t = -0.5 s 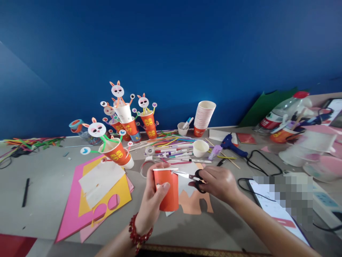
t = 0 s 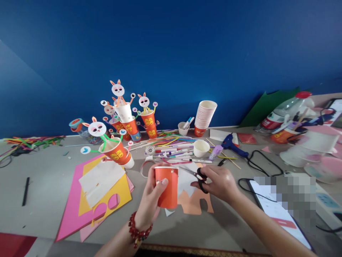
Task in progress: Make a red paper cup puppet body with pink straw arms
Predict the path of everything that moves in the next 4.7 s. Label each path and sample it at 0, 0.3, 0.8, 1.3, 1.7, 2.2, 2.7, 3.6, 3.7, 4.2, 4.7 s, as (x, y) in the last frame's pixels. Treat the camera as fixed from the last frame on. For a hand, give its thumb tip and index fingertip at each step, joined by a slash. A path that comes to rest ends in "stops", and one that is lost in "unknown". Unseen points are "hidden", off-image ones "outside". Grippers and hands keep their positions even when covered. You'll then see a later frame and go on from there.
red paper cup: (168, 187) (166, 185) (164, 182) (164, 184) (167, 184) (168, 180) (172, 184) stops
black-handled scissors: (197, 176) (197, 183) (191, 196) (198, 197) (200, 194) (200, 188) (200, 186) (203, 182) (203, 182) (204, 181) (208, 183)
left hand: (165, 177)/(163, 165) (166, 179)/(159, 164) (167, 184)/(150, 164) (169, 192)/(156, 175) (169, 192)/(166, 177) (167, 185)/(168, 166) (170, 189)/(176, 172) (171, 190)/(175, 172) (170, 188)/(175, 170) (171, 186)/(176, 169) (171, 190)/(175, 173)
right hand: (193, 180)/(202, 178) (192, 189)/(205, 192) (187, 200)/(200, 206) (194, 204)/(210, 208) (198, 202)/(211, 203) (208, 191)/(213, 194) (213, 190)/(217, 191) (216, 181)/(217, 183) (216, 182)/(218, 184) (225, 180)/(220, 183) (216, 185)/(223, 185)

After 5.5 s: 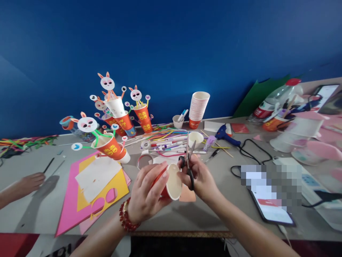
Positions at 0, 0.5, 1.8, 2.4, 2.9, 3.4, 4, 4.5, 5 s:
red paper cup: (169, 182) (172, 188) (172, 194) (174, 191) (173, 193) (175, 195) (175, 198) stops
black-handled scissors: (189, 163) (176, 168) (178, 166) (176, 169) (174, 169) (178, 163) (176, 163) (176, 163) (175, 167)
left hand: (175, 198)/(168, 174) (169, 177)/(174, 179) (167, 174)/(171, 176) (168, 171)/(170, 175) (169, 172)/(171, 176) (172, 177)/(175, 175) (174, 178)/(174, 177) stops

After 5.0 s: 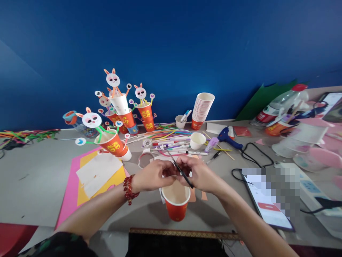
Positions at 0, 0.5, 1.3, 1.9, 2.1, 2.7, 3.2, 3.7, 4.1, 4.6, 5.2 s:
red paper cup: (176, 199) (175, 198) (174, 197) (175, 197) (175, 198) (174, 183) (168, 177) (168, 171) (166, 171) (156, 176) (166, 175)
black-handled scissors: (177, 166) (174, 171) (175, 168) (176, 167) (177, 167) (187, 154) (201, 180) (195, 183) (186, 173) (185, 170) (181, 175)
left hand: (174, 179)/(176, 178) (171, 179)/(175, 179) (173, 178)/(171, 181) (173, 177)/(171, 179) (171, 177)/(174, 178) (170, 190)/(171, 159) (167, 181)/(162, 161) (169, 182)/(161, 160) (163, 178)/(159, 156) (148, 162)/(164, 159) (167, 178)/(160, 161)
right hand: (180, 179)/(181, 172) (186, 181)/(179, 172) (182, 178)/(181, 172) (182, 177)/(181, 172) (182, 178)/(181, 173) (179, 163)/(184, 161) (193, 180)/(201, 178) (190, 186)/(187, 180) (177, 177)/(177, 168) (177, 175)/(178, 169) (172, 183)/(174, 172)

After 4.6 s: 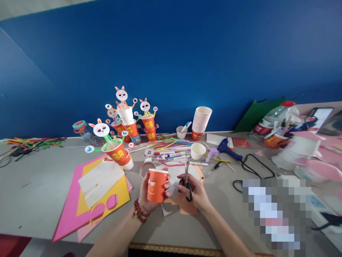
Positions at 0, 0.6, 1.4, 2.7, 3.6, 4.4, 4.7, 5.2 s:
red paper cup: (157, 186) (167, 185) (169, 185) (165, 185) (159, 208) (169, 194) (172, 182) (174, 181)
black-handled scissors: (186, 181) (182, 185) (182, 186) (178, 192) (180, 199) (197, 190) (196, 197) (196, 196)
left hand: (150, 171)/(166, 168) (168, 188)/(162, 171) (167, 189)/(167, 182) (162, 186)/(162, 188) (155, 188)/(156, 190) (163, 186)/(160, 188) (169, 182)/(170, 182) (172, 181)/(174, 181)
right hand: (178, 185)/(179, 179) (174, 193)/(175, 182) (174, 191)/(175, 183) (184, 197)/(182, 191) (194, 212)/(184, 196) (189, 185)/(188, 184) (187, 191)/(187, 193) (185, 189)/(182, 189)

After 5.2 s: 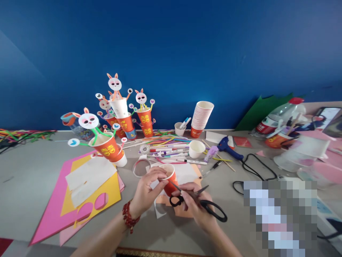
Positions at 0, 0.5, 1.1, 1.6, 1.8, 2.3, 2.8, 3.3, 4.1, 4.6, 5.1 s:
red paper cup: (169, 181) (167, 178) (166, 174) (161, 172) (160, 171) (163, 152) (164, 156) (164, 154) (164, 153) (165, 154) (176, 153)
black-handled scissors: (193, 198) (193, 197) (191, 198) (190, 193) (190, 197) (191, 173) (188, 178) (188, 175) (188, 175) (189, 181) (193, 177)
left hand: (167, 181)/(170, 180) (166, 182)/(170, 181) (166, 183)/(171, 180) (164, 185)/(175, 177) (164, 182)/(174, 178) (167, 163)/(175, 158) (167, 160)/(172, 160) (167, 162)/(174, 161) (167, 164)/(176, 160) (168, 162)/(175, 160) (170, 161)/(172, 159)
right hand: (182, 189)/(179, 189) (181, 189)/(177, 189) (179, 189)/(174, 189) (181, 185)/(177, 186) (178, 189)/(174, 187) (182, 167)/(178, 166) (179, 171)/(174, 164) (183, 168)/(177, 163) (184, 168)/(176, 163) (181, 173)/(176, 164) (185, 169)/(177, 163)

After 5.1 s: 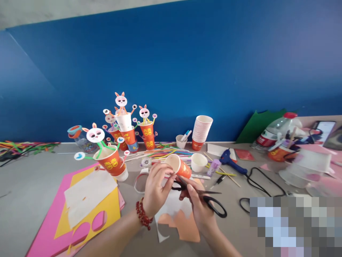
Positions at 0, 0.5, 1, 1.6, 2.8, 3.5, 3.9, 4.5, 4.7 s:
red paper cup: (178, 167) (181, 167) (179, 165) (182, 166) (174, 172) (173, 173) (173, 176) (174, 182) (174, 180)
black-handled scissors: (197, 193) (196, 194) (196, 196) (195, 193) (195, 193) (197, 197) (199, 201) (200, 190) (201, 189)
left hand: (172, 175)/(174, 173) (175, 179)/(177, 180) (175, 181)/(177, 183) (177, 182)/(178, 184) (175, 186)/(171, 160) (164, 184)/(171, 164) (168, 178)/(174, 166) (169, 196)/(173, 183) (169, 191)/(172, 178)
right hand: (188, 184)/(180, 177) (187, 186)/(180, 181) (186, 187)/(181, 183) (185, 186)/(180, 186) (184, 186)/(180, 193) (185, 185)/(183, 193) (187, 186)/(185, 193) (190, 181)/(186, 191) (192, 179)/(187, 186)

